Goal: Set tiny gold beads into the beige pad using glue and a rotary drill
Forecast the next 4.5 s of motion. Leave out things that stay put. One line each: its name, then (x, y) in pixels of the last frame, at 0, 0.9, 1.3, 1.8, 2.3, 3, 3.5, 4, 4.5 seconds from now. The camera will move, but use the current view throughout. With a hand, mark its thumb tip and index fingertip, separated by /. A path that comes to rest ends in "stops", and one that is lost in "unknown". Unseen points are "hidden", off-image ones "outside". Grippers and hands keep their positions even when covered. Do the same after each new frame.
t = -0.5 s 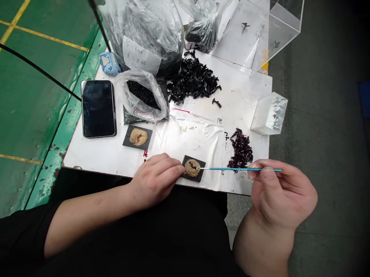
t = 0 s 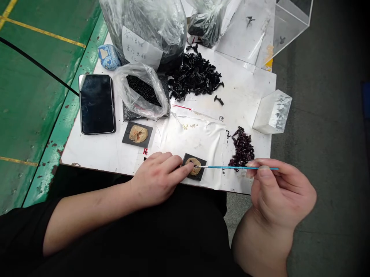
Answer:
thin blue-handled glue brush: (239, 168) (242, 172) (274, 171) (313, 136) (308, 134) (291, 140) stops
small black T-shaped plastic piece: (219, 99) (219, 99) (219, 99) (219, 99) (219, 99) (219, 99) (220, 104) (199, 168) (196, 166)
left hand: (179, 172)/(192, 165) (181, 172)/(193, 164) (179, 172)/(192, 165) (175, 169)/(193, 164) (179, 170)/(191, 169) (177, 170)/(195, 166) (177, 174)/(186, 175) (178, 177)/(190, 174) (181, 176)/(194, 170)
right hand: (256, 166)/(263, 161) (261, 174)/(264, 171) (311, 177)/(306, 175) (333, 142)/(340, 141) (316, 141)/(319, 135) (245, 120)/(240, 114) (225, 111)/(222, 111) (209, 172)/(203, 169) (204, 171)/(200, 168)

